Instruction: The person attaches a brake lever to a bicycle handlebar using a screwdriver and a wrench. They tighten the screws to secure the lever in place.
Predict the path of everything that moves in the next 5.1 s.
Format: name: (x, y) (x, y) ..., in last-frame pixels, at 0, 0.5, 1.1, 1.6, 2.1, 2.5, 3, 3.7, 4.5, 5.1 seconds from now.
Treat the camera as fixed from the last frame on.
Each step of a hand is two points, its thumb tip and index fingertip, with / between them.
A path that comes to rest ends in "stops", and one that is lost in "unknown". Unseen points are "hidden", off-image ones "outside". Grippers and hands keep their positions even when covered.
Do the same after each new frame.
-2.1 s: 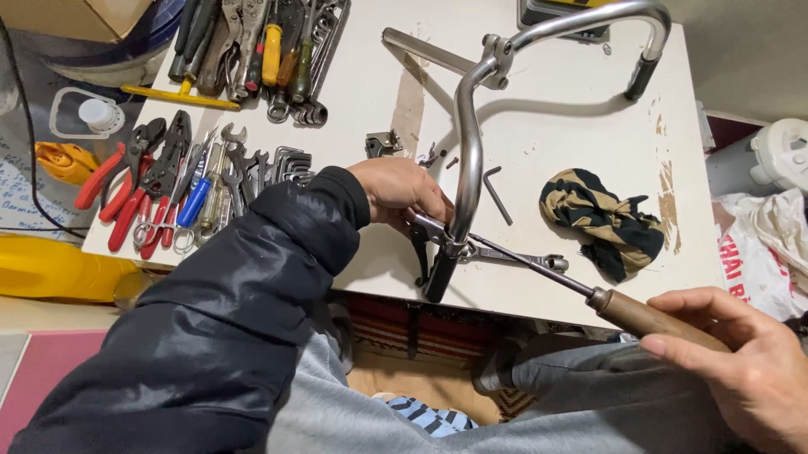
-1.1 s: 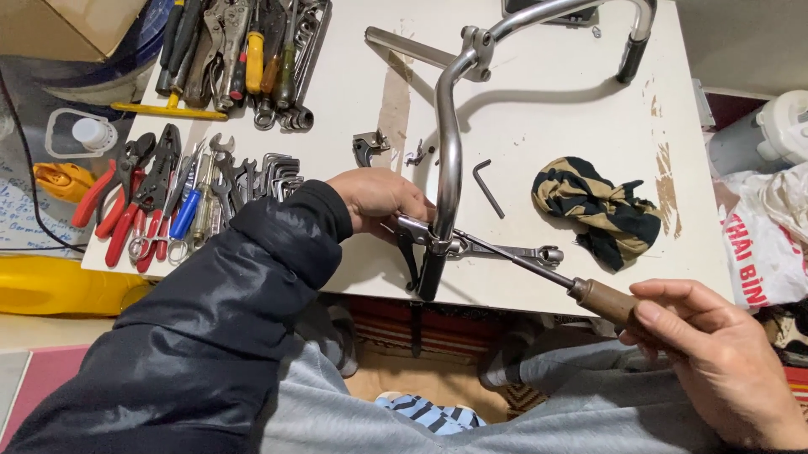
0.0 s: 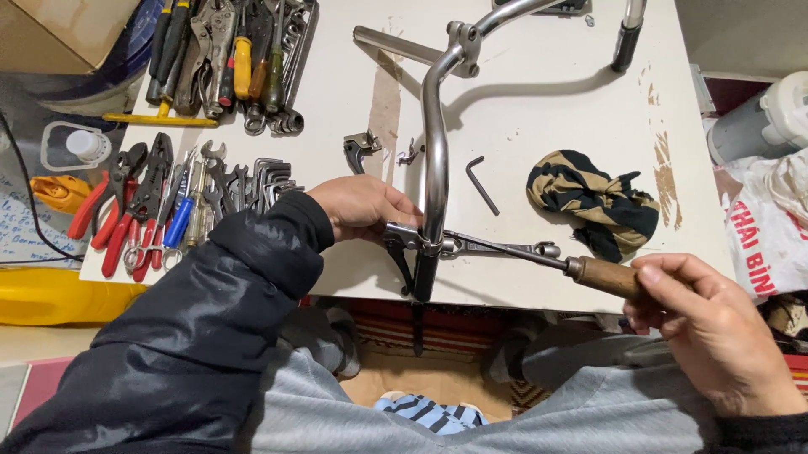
right hand: (645, 273)/(634, 268) (647, 260)/(643, 281) (642, 262)/(639, 274) (638, 257)/(640, 272) (635, 266)/(634, 271) (634, 274)/(632, 276) (628, 262)/(616, 280) (628, 285)/(624, 268) (636, 258)/(618, 280) (631, 285)/(625, 267)

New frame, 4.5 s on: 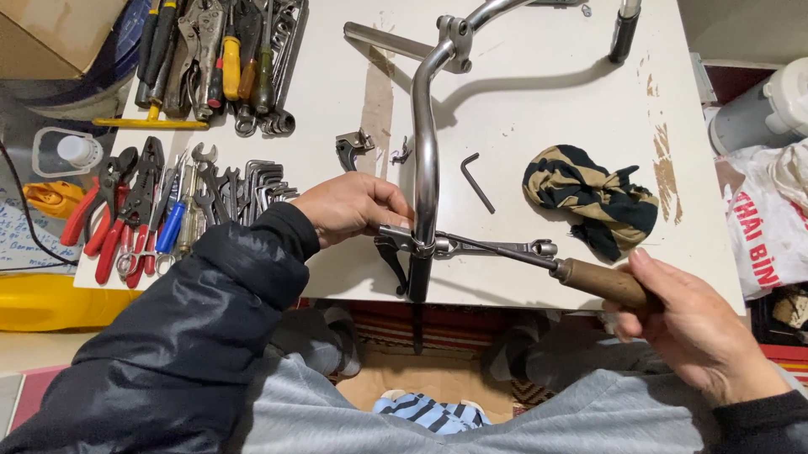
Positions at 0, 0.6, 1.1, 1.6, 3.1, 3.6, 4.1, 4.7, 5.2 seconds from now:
right hand: (633, 254)/(615, 276) (628, 281)/(622, 263) (629, 280)/(625, 264) (631, 286)/(635, 256) (622, 287)/(626, 259) (632, 284)/(631, 254) (638, 280)/(639, 252) (638, 278)/(637, 252) (630, 280)/(632, 255)

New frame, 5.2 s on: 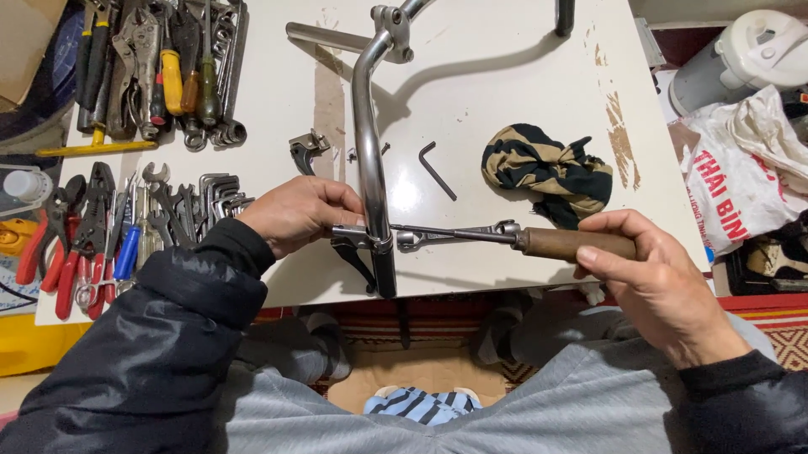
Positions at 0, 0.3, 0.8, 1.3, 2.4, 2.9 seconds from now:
wooden-handled screwdriver: (529, 242) (528, 248) (526, 251) (523, 256) (523, 261) (523, 254)
right hand: (583, 252)/(584, 227) (582, 241)/(581, 245) (578, 255)/(570, 244) (580, 247)/(575, 263) (577, 250)/(572, 266) (578, 237)/(568, 259)

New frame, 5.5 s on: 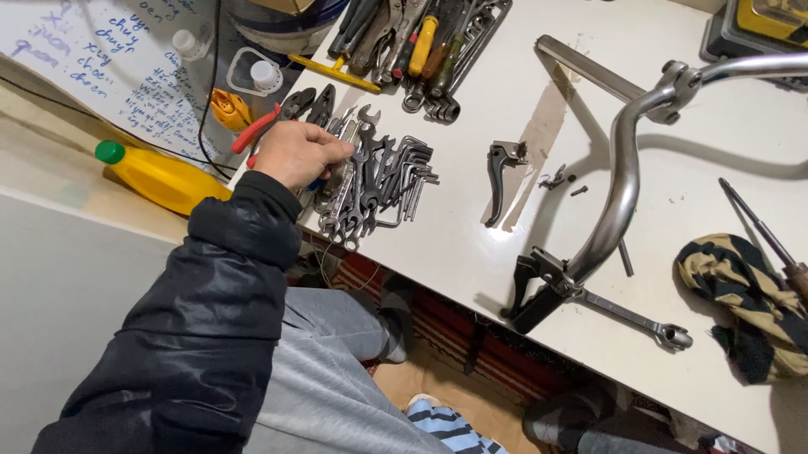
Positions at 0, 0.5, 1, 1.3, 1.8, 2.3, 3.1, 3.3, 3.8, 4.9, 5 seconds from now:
black and silver brake lever: (530, 269) (530, 269) (530, 269) (530, 269) (530, 269) (530, 269) (530, 269) (529, 272) (536, 262) (557, 223) (556, 221)
black and tan cloth: (745, 300) (745, 300) outside outside outside outside stops
pair of small open-end wrenches: hidden hidden (785, 301) (785, 301) (785, 301) (774, 292) (759, 302) (764, 290) (737, 286) (736, 341) (727, 335)
left hand: (346, 152)/(339, 152) (361, 149)/(348, 155) (391, 133)/(381, 144) (415, 125)/(409, 130) (488, 130)/(481, 136) (601, 274)/(580, 228) (577, 352)/(543, 296) (575, 347)/(534, 289) (588, 313)/(554, 314) (610, 276)/(602, 282) (612, 278)/(601, 271)

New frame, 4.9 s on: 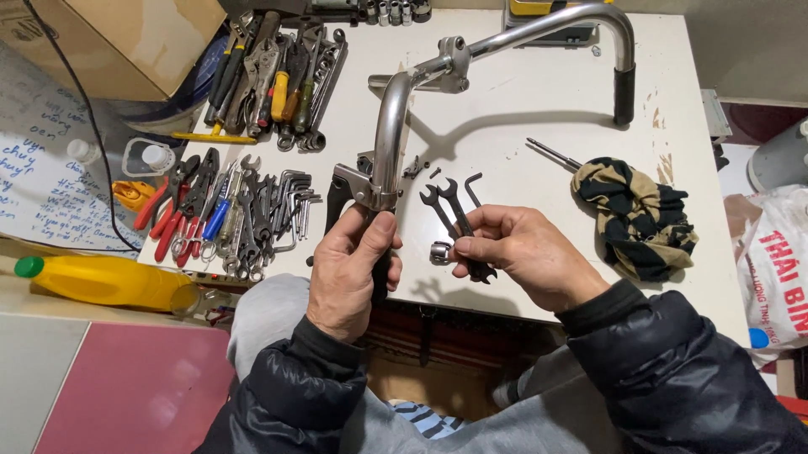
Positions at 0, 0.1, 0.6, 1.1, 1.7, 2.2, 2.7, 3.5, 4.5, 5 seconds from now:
black and silver brake lever: (346, 188) (346, 187) (343, 183) (345, 183) (344, 184) (345, 185) (345, 189) (346, 191) (351, 189) (373, 189)
pair of small open-end wrenches: (457, 224) (457, 224) (455, 218) (456, 216) (416, 214) (403, 213) (396, 214) hidden (410, 202) (413, 205)
left hand: (387, 212)/(396, 221) (388, 214)/(395, 214) (380, 214)/(382, 194) (400, 221)/(390, 199) (372, 210)/(379, 194) (372, 214)/(378, 195) (372, 215)/(380, 197) (386, 225)/(381, 199) (388, 219)/(390, 190) (393, 229)/(405, 203)
right hand: (454, 244)/(448, 237) (454, 243)/(449, 236) (454, 235)/(450, 229) (453, 230)/(451, 225) (411, 229)/(407, 220) (384, 228)/(381, 221) (377, 224)/(375, 220) (380, 230)/(377, 228) (400, 202)/(399, 201) (416, 207)/(414, 204)

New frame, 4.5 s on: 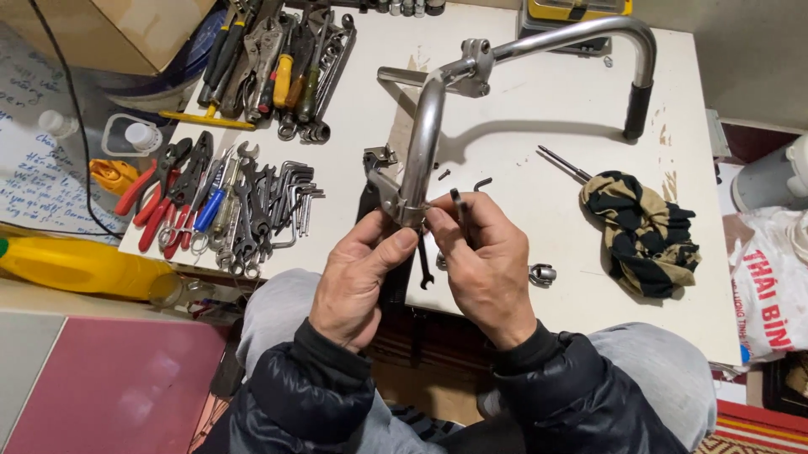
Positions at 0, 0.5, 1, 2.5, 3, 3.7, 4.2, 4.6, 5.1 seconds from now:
chrome bicycle handlebar: (451, 72) (457, 76) (456, 80) (430, 79) (430, 78) (428, 80) (424, 81) (424, 78) (427, 85)
black and silver brake lever: (380, 193) (402, 195) (408, 197) (370, 178) (368, 179) (362, 189) stops
pair of small open-end wrenches: (460, 217) (469, 223) (493, 221) hidden (474, 234) (451, 214) (463, 220) (458, 210) (474, 215)
left hand: (420, 228)/(420, 196) (423, 238)/(433, 210) (411, 223)/(435, 228) (368, 184)/(395, 206) (361, 196)/(402, 213) (361, 220)/(392, 211) (358, 202)/(407, 208) (368, 201)/(404, 213) (371, 207)/(405, 215)
right hand: (432, 211)/(430, 209) (451, 217)/(450, 215) (443, 223)/(439, 196) (378, 315)/(387, 298) (428, 237)/(427, 202) (406, 222)/(406, 201) (406, 226)/(402, 204) (433, 212)/(413, 195) (463, 223)/(463, 205)

